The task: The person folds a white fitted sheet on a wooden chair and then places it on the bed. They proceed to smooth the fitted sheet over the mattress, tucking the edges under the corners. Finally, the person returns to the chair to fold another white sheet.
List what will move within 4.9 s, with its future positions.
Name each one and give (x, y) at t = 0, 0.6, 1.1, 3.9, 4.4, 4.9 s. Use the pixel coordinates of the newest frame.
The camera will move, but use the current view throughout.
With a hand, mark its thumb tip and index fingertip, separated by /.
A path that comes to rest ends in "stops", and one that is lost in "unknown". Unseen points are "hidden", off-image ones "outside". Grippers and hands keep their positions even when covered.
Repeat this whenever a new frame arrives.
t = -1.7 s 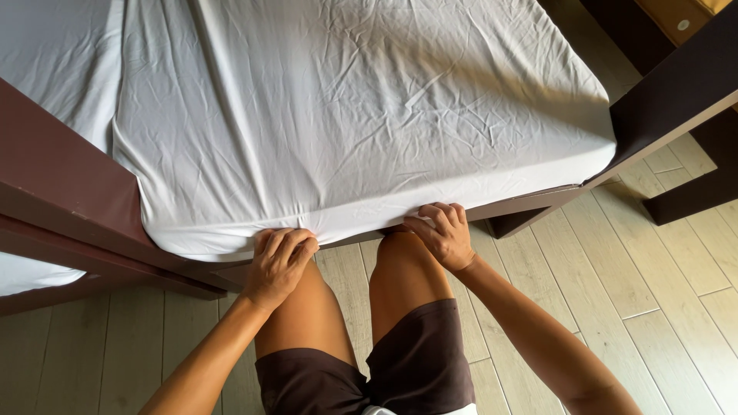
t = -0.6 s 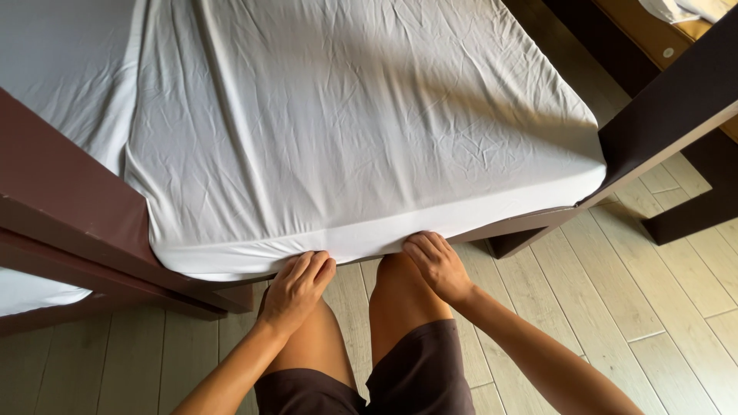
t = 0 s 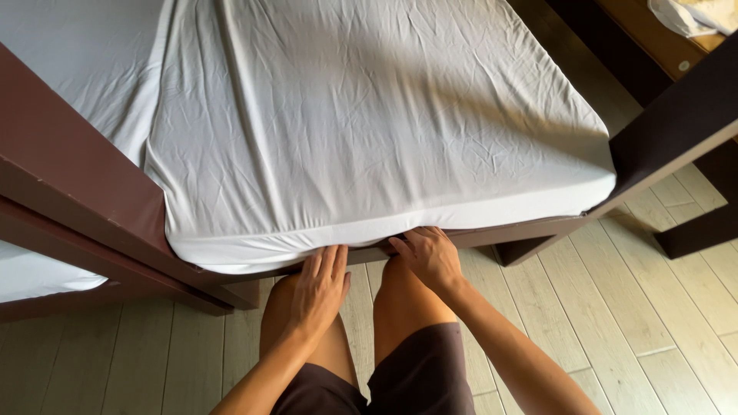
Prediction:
white fitted sheet: (375, 133) (371, 132) (378, 130) (353, 62) stops
left hand: (349, 273)/(340, 240) (286, 276)/(284, 263) (212, 261)/(232, 252) unknown
right hand: (395, 245)/(404, 236) (486, 245)/(468, 232) (492, 239)/(471, 231) outside outside unknown

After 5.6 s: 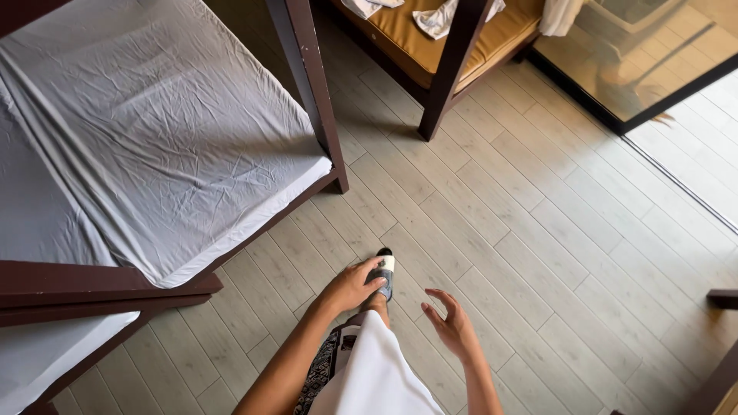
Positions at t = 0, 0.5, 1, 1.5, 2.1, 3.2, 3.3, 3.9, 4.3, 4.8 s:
left hand: (383, 279)/(378, 257) (401, 166)/(393, 152) (401, 76)/(391, 70) (377, 46)/(365, 48) outside outside outside outside outside outside
right hand: (424, 303)/(428, 290) (452, 191)/(455, 184) (454, 100)/(450, 100) (422, 22)/(418, 23) outside outside outside outside outside outside

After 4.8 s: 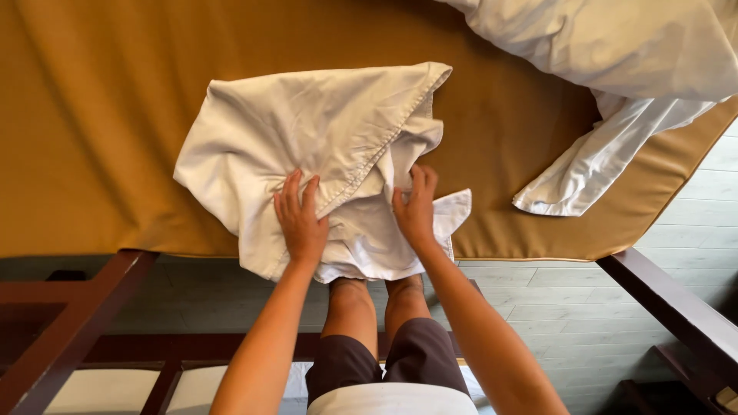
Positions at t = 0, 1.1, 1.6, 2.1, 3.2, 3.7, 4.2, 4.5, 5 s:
white hemmed sheet: (329, 167) (378, 215) (392, 207) (429, 201) (365, 138) (333, 150) (366, 148) (364, 144) (393, 165)
left hand: (327, 213)/(312, 175) (363, 283)/(371, 255) (410, 263)/(375, 225) (304, 227)/(290, 211) (60, 241)/(61, 223) (258, 235)/(221, 217) (379, 227)/(372, 205) (406, 222)/(404, 199) (411, 168)/(420, 119)
right hand: (398, 189)/(413, 164) (463, 209)/(468, 208) (473, 233)/(478, 230) (590, 203)/(593, 201) (681, 156)/(700, 145) (511, 226)/(513, 206) (549, 166)/(561, 149) (554, 114)/(581, 77) (547, 283)/(529, 262)

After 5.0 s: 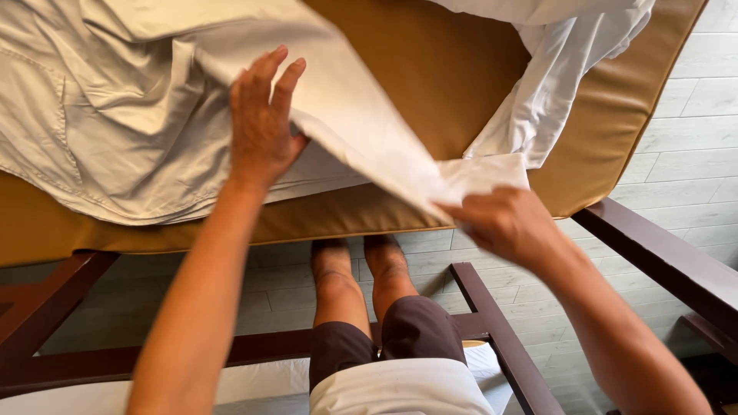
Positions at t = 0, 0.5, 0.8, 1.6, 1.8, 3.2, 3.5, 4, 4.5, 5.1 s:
white hemmed sheet: (294, 121) (276, 168) (265, 75) (301, 145) (291, 142) (228, 136) (212, 136) (236, 138) (199, 138) (208, 144)
left hand: (311, 120)/(290, 59) (186, 166)/(190, 154) (98, 208)/(99, 189) (226, 237)/(195, 213) (186, 231)/(150, 215) (57, 186)/(14, 167) outside outside (43, 205)/(19, 210) (123, 244)/(105, 232)
right hand: (466, 222)/(440, 200) (635, 263)/(628, 247) (605, 120)/(604, 90) (538, 200)/(528, 184) (505, 202)/(500, 178) (268, 126)/(261, 102) (276, 103)/(278, 97) (94, 120)/(79, 88) (79, 140)/(51, 104) (105, 205)/(77, 197)

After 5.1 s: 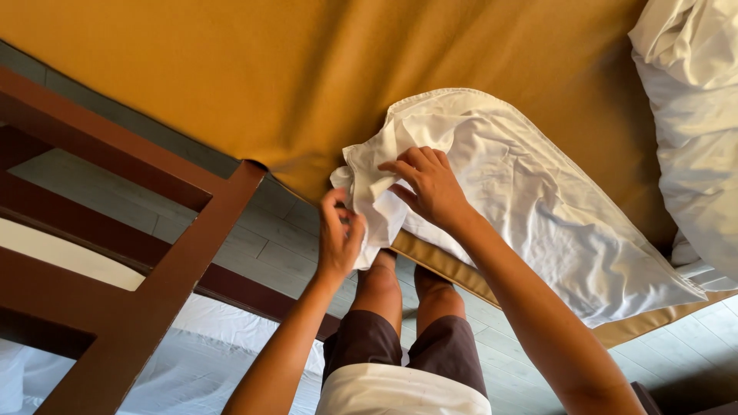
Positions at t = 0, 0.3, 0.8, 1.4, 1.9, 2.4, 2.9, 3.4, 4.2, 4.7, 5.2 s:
white hemmed sheet: (496, 196) (500, 194) (504, 204) (512, 207) (502, 199) (511, 220) (525, 233) (513, 225) (504, 223) stops
left hand: (367, 220)/(352, 195) (364, 167)/(354, 160) (362, 215)/(365, 194) (388, 249)/(385, 241) (345, 145)/(349, 130) (353, 117)/(336, 115) (421, 269)/(422, 245) (403, 288)/(411, 239) (377, 285)/(370, 263) (362, 275)/(364, 248) (363, 268)/(372, 249)
right hand: (393, 188)/(384, 170) (389, 207)/(384, 195) (383, 220)/(389, 215) (407, 241)/(407, 208) (416, 269)/(411, 260) (441, 345)/(425, 346) (425, 356)/(403, 350) (421, 291)/(412, 278) (448, 305)/(442, 295) (446, 319)/(438, 310) (441, 314)/(432, 305)

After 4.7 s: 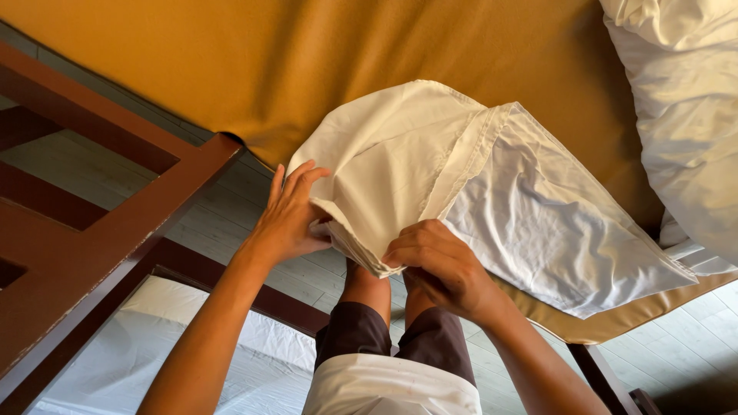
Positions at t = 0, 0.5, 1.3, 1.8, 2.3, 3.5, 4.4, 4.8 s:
white hemmed sheet: (473, 190) (472, 191) (469, 189) (468, 190) (478, 193) (485, 203) (476, 189) (476, 186)
left hand: (331, 244)/(332, 216) (333, 239)/(342, 218) (305, 266)/(301, 264) (261, 208)/(264, 211) (303, 135)/(293, 140) (345, 245)/(362, 225) (318, 221)/(313, 195) (281, 244)/(259, 227)
right hand: (401, 270)/(389, 257) (398, 268)/(385, 253) (419, 229)/(409, 221) (384, 258)/(372, 247) (349, 297)/(334, 279) (383, 245)/(369, 240) (422, 209)/(415, 204) (432, 198)/(429, 194)

